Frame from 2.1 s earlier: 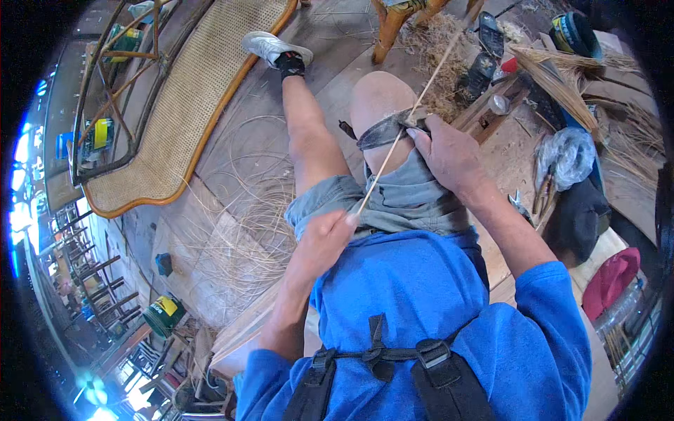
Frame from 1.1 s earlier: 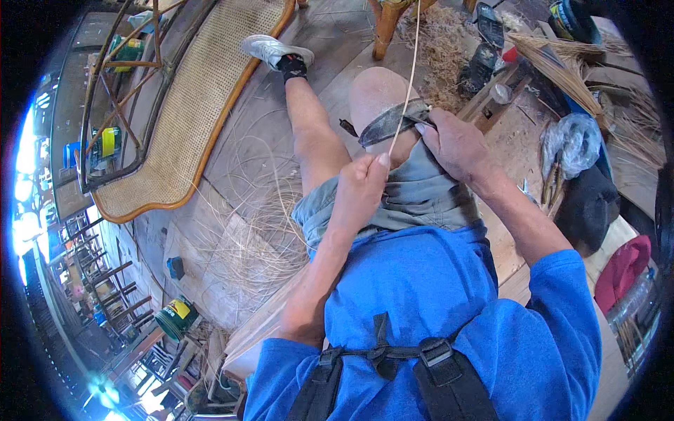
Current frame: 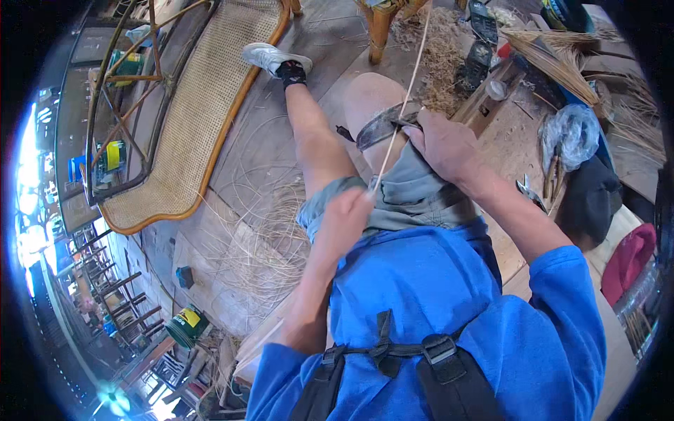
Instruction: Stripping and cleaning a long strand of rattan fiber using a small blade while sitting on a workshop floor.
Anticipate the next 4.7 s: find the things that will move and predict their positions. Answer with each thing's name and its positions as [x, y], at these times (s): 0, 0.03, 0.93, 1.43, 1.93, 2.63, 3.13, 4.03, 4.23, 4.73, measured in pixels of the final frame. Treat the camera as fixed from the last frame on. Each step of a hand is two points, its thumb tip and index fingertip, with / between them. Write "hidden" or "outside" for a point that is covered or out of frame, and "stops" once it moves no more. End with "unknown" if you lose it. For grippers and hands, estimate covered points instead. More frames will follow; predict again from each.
long thin rattan strand: [396, 132] [394, 139] [390, 153] [400, 152] [412, 151] [405, 170] [381, 207] [403, 195] [405, 194] [366, 143]
small dark-handled knife: [414, 124] [415, 124] [419, 121] [465, 128] [425, 200] [392, 215] [418, 226] [445, 216] [463, 188] [437, 160]
left hand: [366, 192]/[362, 207] [359, 210]/[354, 225] [363, 211]/[355, 224] [329, 221]/[331, 215] [389, 194]/[393, 200] [374, 225]/[380, 225] [340, 281]/[346, 281] [390, 214]/[393, 211] [374, 241]/[377, 240] [364, 168]/[354, 171]
right hand: [409, 131]/[423, 127] [411, 130]/[426, 126] [418, 127]/[432, 124] [450, 127]/[452, 120] [404, 191]/[395, 178] [386, 218]/[384, 212] [390, 209]/[390, 208] [416, 193]/[412, 186] [442, 159]/[436, 156] [420, 119]/[409, 133]

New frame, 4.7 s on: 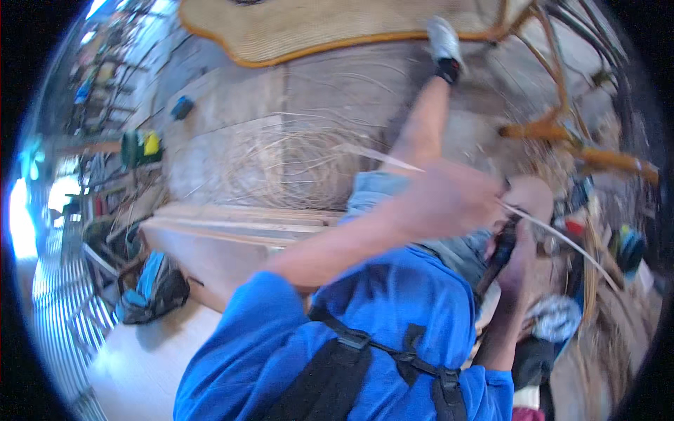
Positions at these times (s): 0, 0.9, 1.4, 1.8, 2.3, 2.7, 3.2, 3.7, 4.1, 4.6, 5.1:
long thin rattan strand: [511, 208] [466, 113] [487, 143] [467, 199] [448, 218] [503, 200] [523, 208] [508, 215] [516, 205] [489, 208] [523, 211]
small dark-handled knife: [502, 250] [512, 224] [509, 242] [558, 238] [556, 248] [555, 256] [553, 265] [503, 292] [531, 256] [514, 217] [551, 227]
left hand: [492, 218]/[482, 211] [396, 173]/[384, 142] [451, 188]/[451, 187] [389, 191]/[380, 190] [287, 149]/[290, 152] [479, 213]/[484, 217] [506, 219]/[496, 214] [482, 225]/[476, 219] [493, 217]/[480, 210] [432, 223]/[421, 222] [452, 229]/[440, 220]
right hand: [523, 220]/[505, 217] [540, 194]/[531, 192] [518, 212]/[512, 201] [589, 218]/[587, 213] [647, 304]/[647, 296] unknown

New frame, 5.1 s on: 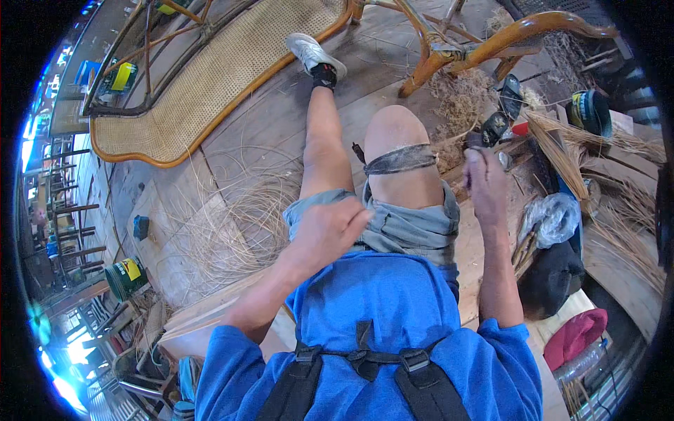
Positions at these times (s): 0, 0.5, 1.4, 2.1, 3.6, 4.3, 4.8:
long thin rattan strand: [427, 155] [405, 174] [365, 206] [396, 179] [405, 145] [441, 222] [464, 363]
small dark-handled knife: [474, 147] [435, 163] [425, 158] [435, 157] [419, 166] [452, 157] [630, 269]
left hand: [367, 214]/[354, 213] [377, 201]/[365, 213] [271, 303]/[263, 316] [368, 212]/[356, 225] [393, 168]/[374, 181] [440, 283]/[412, 281] [347, 380]/[333, 367]
right hand: [465, 157]/[463, 161] [435, 166]/[445, 172] [426, 167]/[436, 170] [434, 163]/[441, 167] [416, 167]/[425, 167] [437, 152]/[438, 158] [642, 276]/[646, 254]

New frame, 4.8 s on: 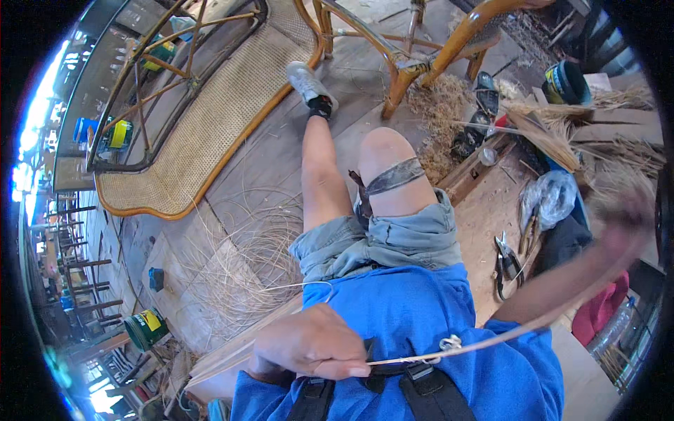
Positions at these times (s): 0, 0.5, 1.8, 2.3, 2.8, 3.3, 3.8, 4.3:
long thin rattan strand: [479, 345] [387, 193] [490, 158] [443, 168] [471, 189] [442, 166] [429, 165] [377, 214]
small dark-handled knife: [630, 216] [585, 179] hidden [486, 171] [592, 152] [496, 143] [431, 184] [427, 179]
left hand: [368, 377]/[354, 368] [185, 258]/[193, 261] [393, 174]/[390, 184] [408, 188]/[404, 202] [377, 219]/[371, 225] [408, 188]/[400, 208] [414, 177]/[411, 193] [300, 306]/[289, 308]
right hand: [643, 217]/[642, 196] [600, 163]/[597, 162] unknown

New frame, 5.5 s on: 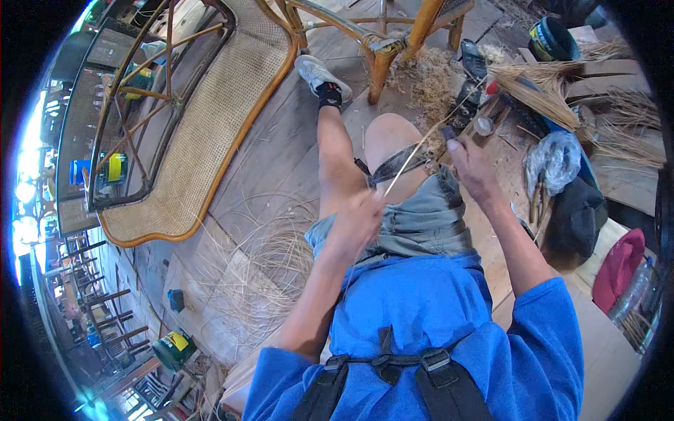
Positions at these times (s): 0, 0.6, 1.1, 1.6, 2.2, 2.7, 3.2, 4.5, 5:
long thin rattan strand: [409, 159] [374, 214] [425, 131] [372, 214] [450, 148] [432, 157] [417, 147] [382, 190] [397, 172]
small dark-handled knife: [451, 138] [419, 161] [419, 162] [432, 153] [442, 198] [479, 126] [436, 160] [419, 162] [422, 158]
left hand: [380, 202]/[380, 217] [319, 311]/[310, 317] [401, 170]/[387, 182] [287, 329]/[277, 343] [413, 193]/[416, 183] [386, 212]/[388, 219] [399, 175]/[401, 185] [299, 293]/[290, 293] [374, 213]/[365, 225]
right hand: [449, 145]/[450, 149] [419, 166]/[431, 164] [420, 170]/[431, 168] [432, 160]/[443, 161] [427, 178]/[424, 183] [470, 132]/[476, 128] [434, 163]/[443, 165] [417, 168]/[431, 169] [419, 165]/[432, 163]

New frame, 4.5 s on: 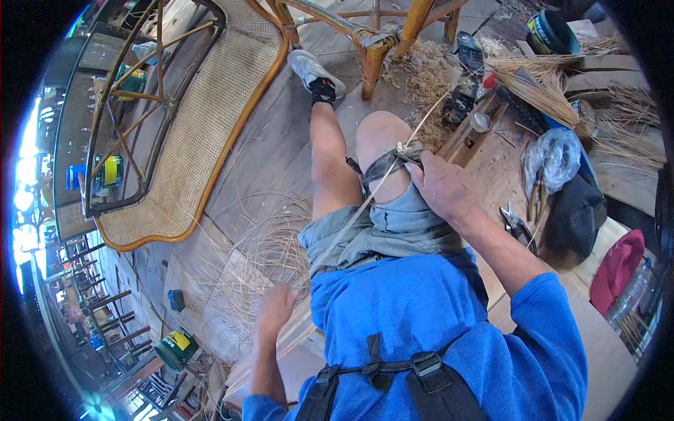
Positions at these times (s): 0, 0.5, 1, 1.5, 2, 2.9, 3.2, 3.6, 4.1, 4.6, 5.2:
long thin rattan strand: [376, 189] [391, 171] [395, 172] [387, 194] [407, 147] [380, 178] [397, 156] [374, 205] [374, 196] [386, 190] [401, 158]
small dark-handled knife: [414, 161] [417, 158] [455, 136] [428, 156] [420, 163] [412, 161] [412, 159] [421, 156] [417, 159] [423, 157] [453, 151]
left hand: [295, 293]/[286, 292] [368, 214]/[359, 226] [362, 233]/[360, 245] [332, 264]/[333, 272] [394, 172]/[393, 175] [337, 225]/[331, 221] [384, 185]/[372, 197] [311, 304]/[300, 314] [338, 204]/[333, 209] [352, 246]/[340, 258] [385, 192]/[378, 198]
right hand: [412, 168]/[426, 168] [414, 164]/[427, 162] [456, 140]/[455, 151] [427, 158]/[441, 163] [419, 168]/[429, 165] [413, 168]/[423, 165] [414, 166]/[426, 164] [419, 162]/[433, 163] [416, 166]/[428, 162] [421, 164]/[433, 163] [447, 151]/[449, 152]

